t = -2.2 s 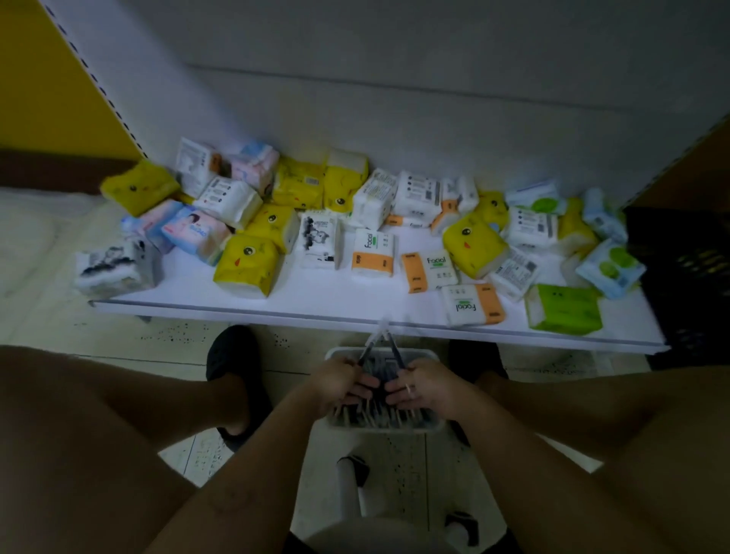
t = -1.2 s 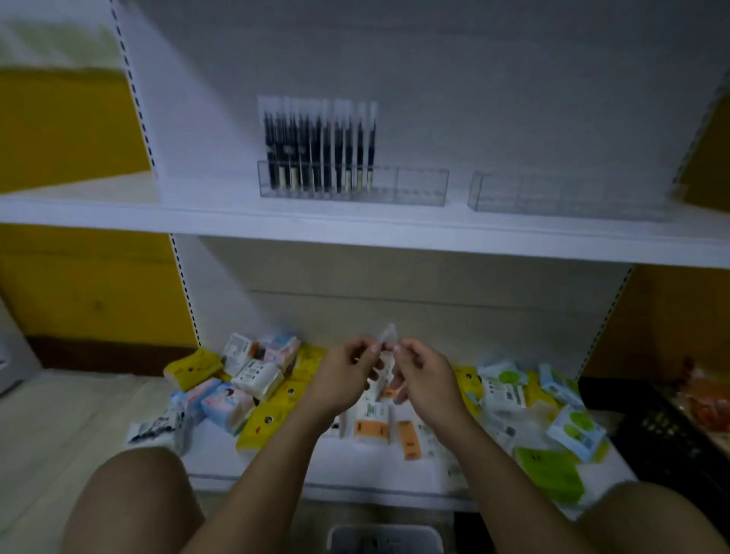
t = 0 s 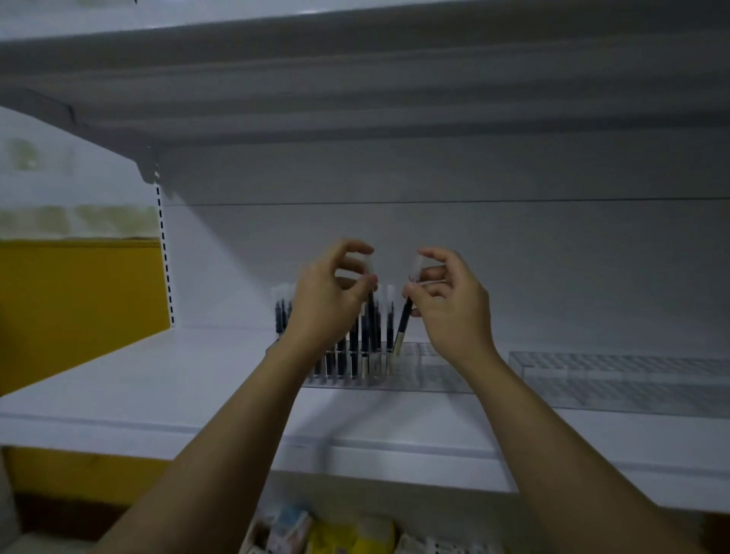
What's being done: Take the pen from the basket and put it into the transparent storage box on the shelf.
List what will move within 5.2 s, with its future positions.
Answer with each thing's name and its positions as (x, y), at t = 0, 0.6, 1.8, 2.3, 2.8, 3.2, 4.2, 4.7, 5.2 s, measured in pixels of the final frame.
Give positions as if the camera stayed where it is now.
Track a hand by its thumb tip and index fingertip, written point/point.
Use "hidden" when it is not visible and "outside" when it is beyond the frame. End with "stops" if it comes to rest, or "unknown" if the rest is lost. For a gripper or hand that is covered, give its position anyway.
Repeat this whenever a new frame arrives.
black pen with clear cap: (371, 308) (376, 307) (377, 337) stops
black pen with clear cap and cream end: (405, 313) (392, 326) (390, 335) stops
left hand: (377, 272)/(374, 251) (382, 269)/(380, 250) (371, 374)/(369, 339) (387, 551)/(386, 524) outside outside outside outside outside
right hand: (406, 281)/(416, 251) (390, 294)/(394, 267) (398, 377)/(411, 313) outside/(418, 490) outside outside outside outside outside

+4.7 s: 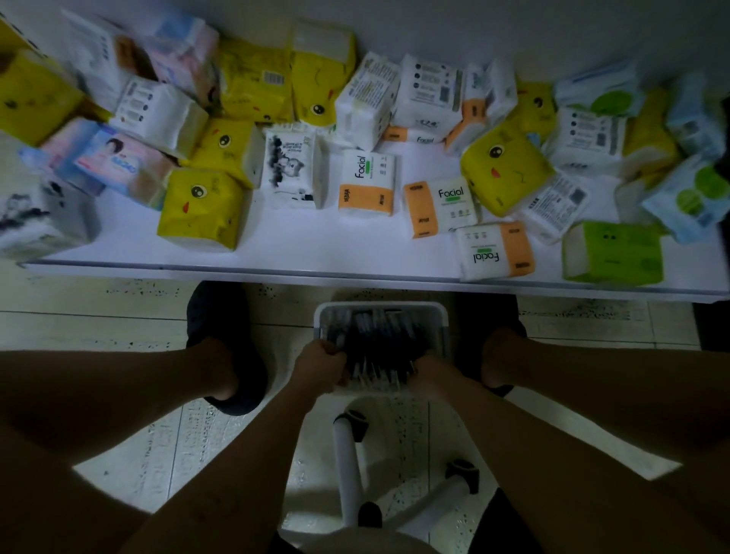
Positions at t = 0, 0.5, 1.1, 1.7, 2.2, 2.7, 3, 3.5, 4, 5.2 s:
black pen with clear cap: hidden (349, 325) (349, 304) (386, 162) hidden hidden hidden hidden hidden hidden
black pen with clear cap: hidden (397, 326) (396, 301) (487, 176) hidden hidden hidden hidden hidden hidden
left hand: (342, 356)/(345, 359) (340, 336)/(350, 350) (364, 309)/(364, 311) (433, 73)/(436, 89) unknown
right hand: (413, 376)/(417, 389) (413, 345)/(404, 335) (400, 324)/(394, 342) (497, 184)/(470, 209) unknown

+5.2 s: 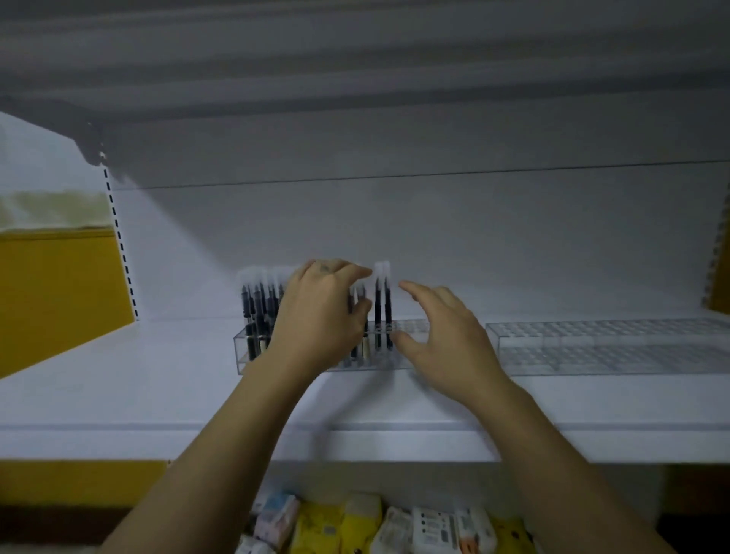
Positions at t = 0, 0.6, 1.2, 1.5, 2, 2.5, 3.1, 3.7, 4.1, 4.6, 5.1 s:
left hand: (370, 296)/(370, 263) outside/(397, 530) outside outside outside outside outside outside outside outside outside
right hand: (393, 325)/(399, 271) outside/(453, 529) outside outside outside outside outside outside outside outside outside

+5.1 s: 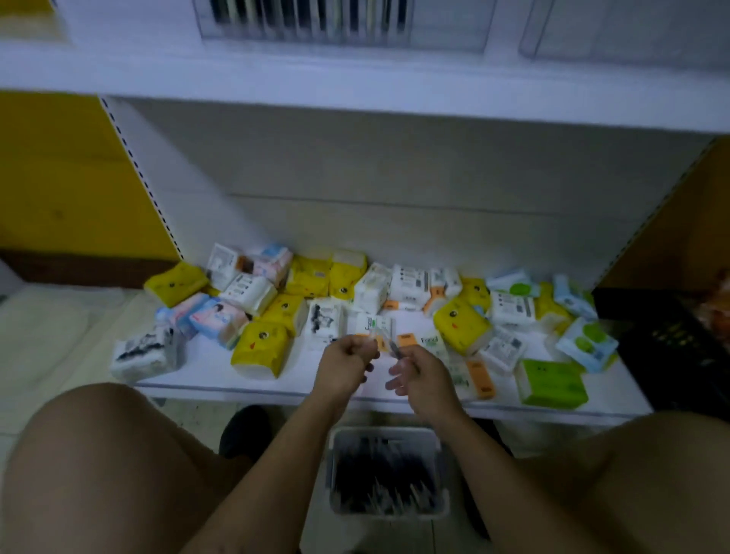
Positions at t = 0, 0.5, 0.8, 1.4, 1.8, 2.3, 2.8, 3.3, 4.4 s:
black pen with clear cap and cream end: (367, 343) (390, 222) (417, 68) outside outside outside outside stops
black pen with clear cap and cream end: (397, 354) (443, 223) (476, 84) outside outside outside stops
left hand: (372, 342)/(376, 350) (410, 151)/(416, 156) outside outside outside outside outside outside (381, 408)/(378, 388)
right hand: (403, 360)/(392, 362) (430, 186)/(430, 204) outside outside outside outside outside outside (408, 429)/(409, 424)

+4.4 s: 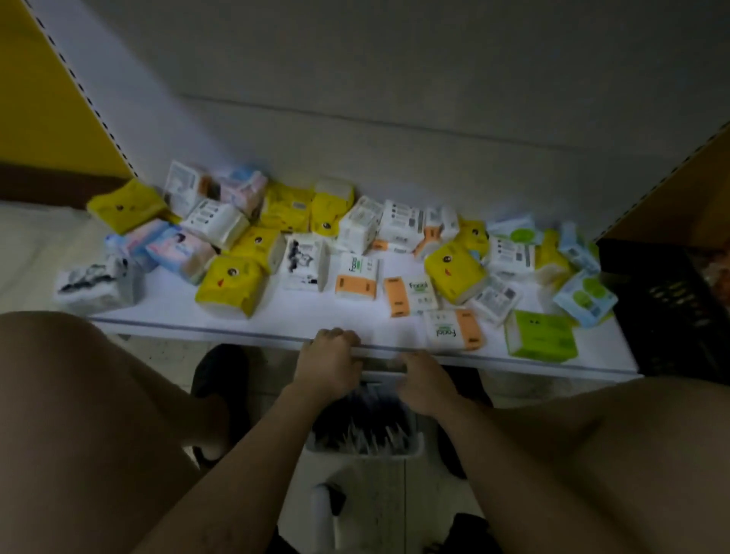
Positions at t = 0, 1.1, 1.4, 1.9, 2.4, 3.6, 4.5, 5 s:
black pen with clear cap: hidden hidden hidden hidden (347, 378) (353, 309) outside hidden
black pen with clear cap: hidden hidden hidden hidden (380, 383) (419, 314) outside outside
left hand: (360, 361)/(359, 339) (343, 440)/(335, 441) (351, 433)/(338, 433) (334, 423)/(334, 414) (340, 384)/(351, 390) (379, 276)/(376, 273) unknown
right hand: (388, 383)/(390, 377) (375, 450)/(377, 460) (371, 450)/(372, 438) (374, 437)/(373, 441) (397, 402)/(389, 409) (406, 278)/(398, 293) unknown

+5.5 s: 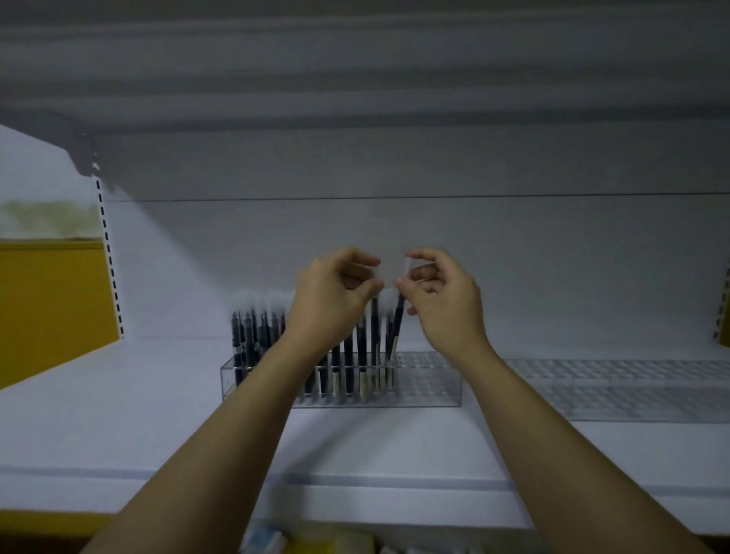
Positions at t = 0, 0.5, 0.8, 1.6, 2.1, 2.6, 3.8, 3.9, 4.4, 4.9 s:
black pen with clear cap: (375, 318) (375, 346) (376, 349) (376, 349) (376, 349) hidden hidden hidden hidden hidden
black pen with clear cap: (398, 318) (389, 346) (389, 349) (389, 349) (389, 349) hidden hidden hidden hidden hidden
left hand: (382, 280)/(381, 264) (382, 304)/(374, 290) (375, 307)/(374, 276) (406, 515)/(402, 461) outside outside outside outside outside outside
right hand: (396, 276)/(404, 254) (386, 330)/(380, 283) (387, 348)/(390, 282) (439, 512)/(434, 457) outside outside outside outside outside outside

